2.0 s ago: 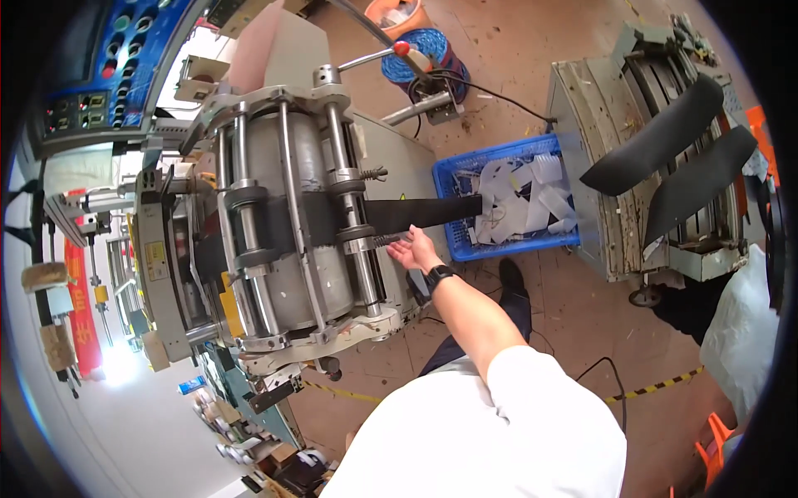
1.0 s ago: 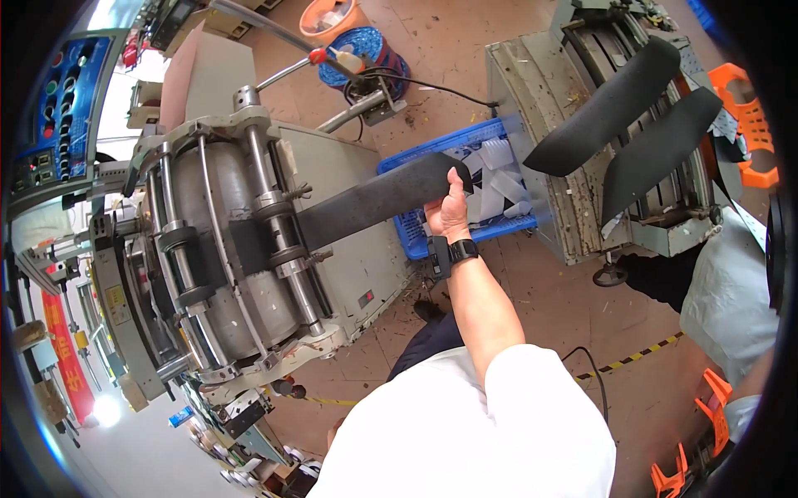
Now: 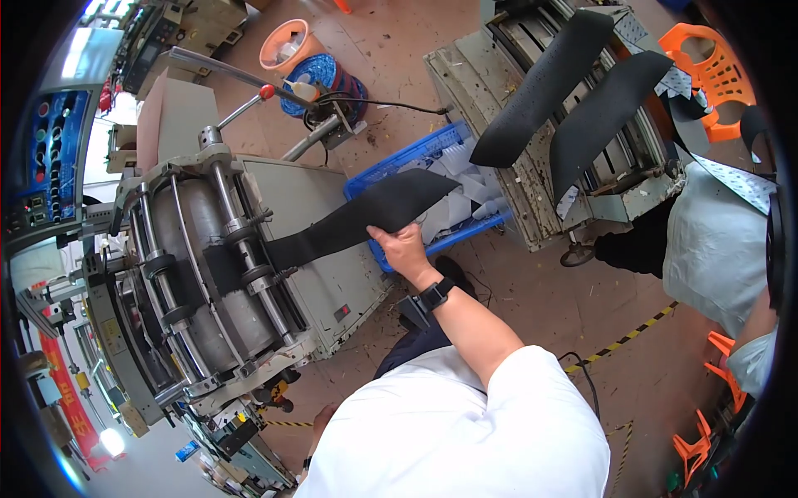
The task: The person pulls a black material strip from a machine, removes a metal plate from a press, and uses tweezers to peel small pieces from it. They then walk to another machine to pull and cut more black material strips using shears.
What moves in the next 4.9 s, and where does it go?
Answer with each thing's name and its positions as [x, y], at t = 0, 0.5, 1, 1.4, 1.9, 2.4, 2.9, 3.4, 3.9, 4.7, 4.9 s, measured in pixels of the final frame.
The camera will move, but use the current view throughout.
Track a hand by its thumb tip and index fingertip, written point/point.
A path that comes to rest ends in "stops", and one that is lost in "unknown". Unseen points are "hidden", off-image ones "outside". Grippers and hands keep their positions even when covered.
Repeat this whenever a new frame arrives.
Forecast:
long black material strip: [362, 218] [365, 212] [372, 220] [369, 221] [351, 311] [467, 281] [525, 245] [497, 225] [472, 212] [435, 192] [433, 193]
left hand: [343, 413]/[346, 404] [350, 419]/[350, 415] [353, 433]/[350, 426] [349, 423]/[348, 418] [351, 346]/[386, 316] [335, 316]/[352, 306] [368, 262]/[381, 260] [389, 243]/[400, 242] [379, 235]/[379, 235] [391, 215]/[393, 216] [381, 220]/[385, 219]
right hand: [378, 226]/[375, 224] [440, 184]/[438, 183] [466, 187]/[464, 189] [409, 225]/[408, 225] [365, 348]/[349, 339] [556, 267]/[544, 258] [612, 254]/[607, 245] [655, 217]/[651, 218] [692, 194]/[684, 186] [539, 203]/[528, 208] [529, 184]/[521, 190]

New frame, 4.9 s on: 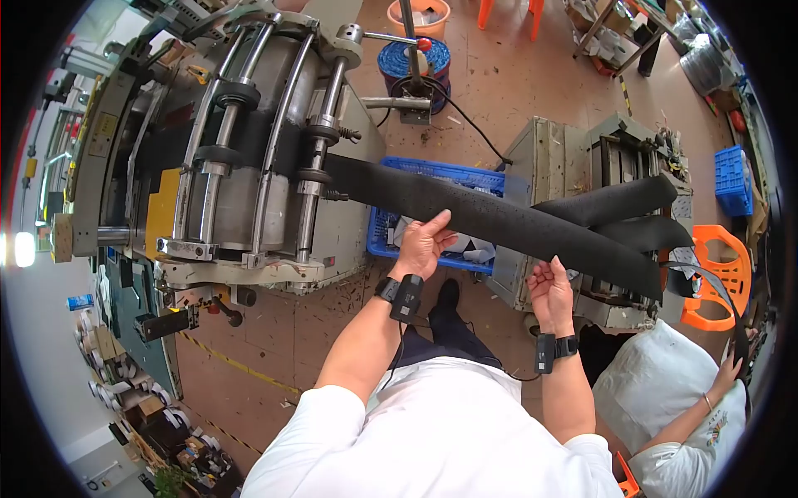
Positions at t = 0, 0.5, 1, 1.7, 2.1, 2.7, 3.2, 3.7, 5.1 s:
long black material strip: [493, 219] [490, 216] [485, 213] [500, 235] stops
left hand: [440, 210]/[441, 212] [411, 197]/[417, 199] [413, 195]/[422, 201] [346, 352]/[341, 358] [332, 374]/[328, 377] [331, 396]/[330, 396] [311, 417]/[317, 418] [274, 432]/[280, 431] [215, 399]/[219, 399]
right hand: [559, 260]/[550, 260] [561, 257]/[556, 260] [564, 259]/[555, 261] [488, 280]/[477, 283] [465, 293]/[456, 298] [404, 300]/[401, 309] [271, 382]/[278, 378] [156, 401]/[154, 393] [111, 400]/[114, 387]

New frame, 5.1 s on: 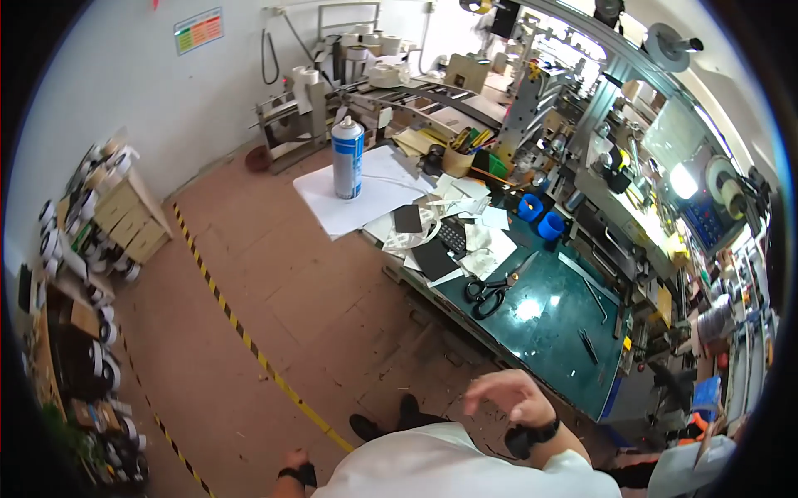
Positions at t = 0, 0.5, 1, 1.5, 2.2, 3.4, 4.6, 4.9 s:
left hand: [308, 451]/[305, 452] [269, 406]/[268, 414] [248, 360]/[244, 365] [272, 307]/[271, 311] [294, 310]/[290, 311] [291, 302]/[288, 305] [275, 284]/[271, 285] [305, 297]/[302, 295]
right hand: [516, 417]/[473, 392] [350, 339]/[326, 328] [337, 301]/[327, 291] [326, 327]/[329, 312] [355, 357]/[358, 344] [383, 413]/[380, 417] [322, 429]/[329, 438] [326, 454]/[327, 459]

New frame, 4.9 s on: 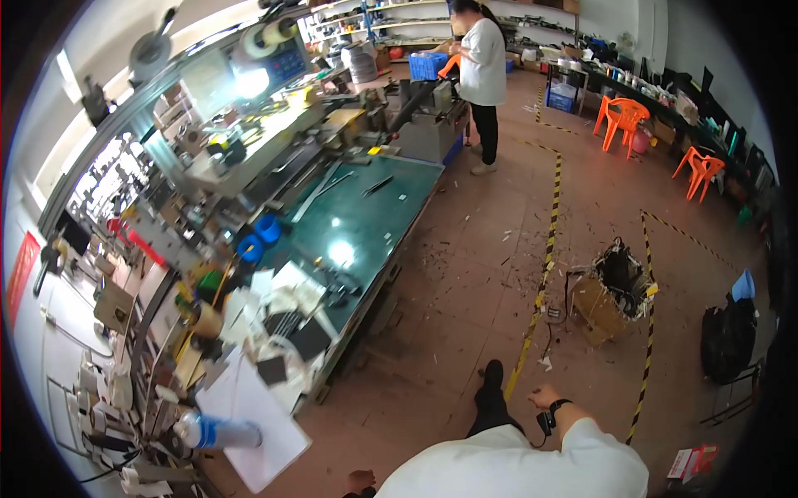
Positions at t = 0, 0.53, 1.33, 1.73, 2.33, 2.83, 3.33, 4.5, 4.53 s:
left hand: [372, 469]/[372, 472] [428, 339]/[424, 347] [422, 287]/[422, 293] [424, 280]/[424, 286] [453, 260]/[453, 267] [466, 265]/[463, 273] [471, 251]/[470, 258] [480, 327]/[480, 329] [469, 327]/[468, 330]
right hand: [527, 397]/[532, 394] [561, 310]/[560, 314] [409, 75]/[408, 75] [334, 53]/[333, 54] [279, 57]/[280, 56] [310, 63]/[310, 62] [377, 48]/[373, 55] [380, 188]/[365, 187] [380, 187]/[366, 186]

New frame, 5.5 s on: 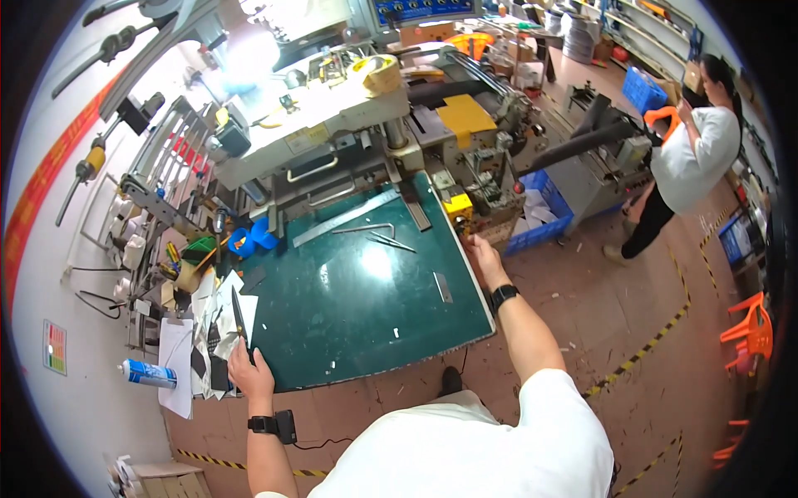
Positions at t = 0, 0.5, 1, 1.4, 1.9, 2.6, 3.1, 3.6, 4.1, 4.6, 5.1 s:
metal die plate with handle and blue rails: [312, 161] [312, 161] [312, 161] [312, 161] [312, 161] [312, 161] [312, 161] [298, 197] [337, 206] [357, 296] [424, 357]
left hand: [256, 353]/[241, 340] [255, 357]/[241, 351] [255, 355]/[240, 352] [248, 351]/[236, 349] [236, 291]/[247, 290] [287, 241]/[296, 245] [261, 263]/[270, 267] [259, 245]/[279, 244] [281, 220]/[293, 225] [297, 336]/[309, 336] [372, 386]/[391, 381]
right hand: [473, 238]/[461, 238] [475, 239]/[461, 240] [475, 237]/[462, 240] [482, 234]/[471, 240] [500, 203]/[490, 210] [374, 142]/[372, 157] [358, 145]/[357, 156] [362, 212]/[360, 222] [405, 194]/[398, 202] [437, 326]/[429, 314] [492, 443]/[493, 391]

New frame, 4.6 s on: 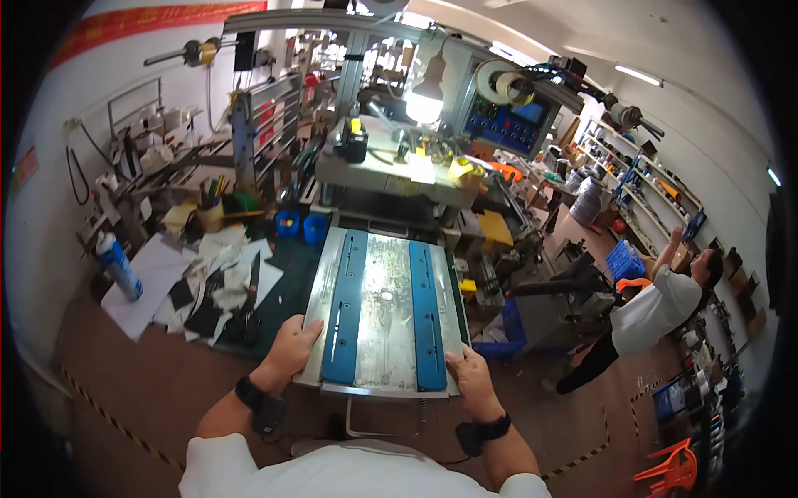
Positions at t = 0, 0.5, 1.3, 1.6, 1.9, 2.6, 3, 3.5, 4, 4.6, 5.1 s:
metal die plate with handle and blue rails: [387, 311] [436, 368] [349, 292] [329, 332] [341, 330] [328, 338] [307, 349] [327, 332] stops
metal tweezers: [415, 286] [415, 286] [415, 286] [415, 286] [415, 286] [427, 294] [427, 284] [380, 384] [378, 379] [339, 280] [341, 280]
left hand: [320, 319]/[323, 327] [367, 389]/[381, 392] [283, 451]/[317, 406] [295, 454]/[295, 412] [299, 446]/[302, 410] [258, 416]/[273, 384] [232, 418]/[235, 401] [351, 392]/[340, 375] [348, 399]/[362, 404] [315, 367]/[321, 369] [300, 338]/[299, 339]
right hand: [446, 352]/[439, 344] [508, 412]/[504, 384] [260, 380]/[277, 377] [233, 399]/[246, 396] [249, 399]/[259, 393] [436, 301]/[440, 295] [430, 290]/[434, 292] [410, 380]/[402, 389] [376, 390]/[362, 391] [335, 292]/[327, 290] [333, 293]/[330, 294]

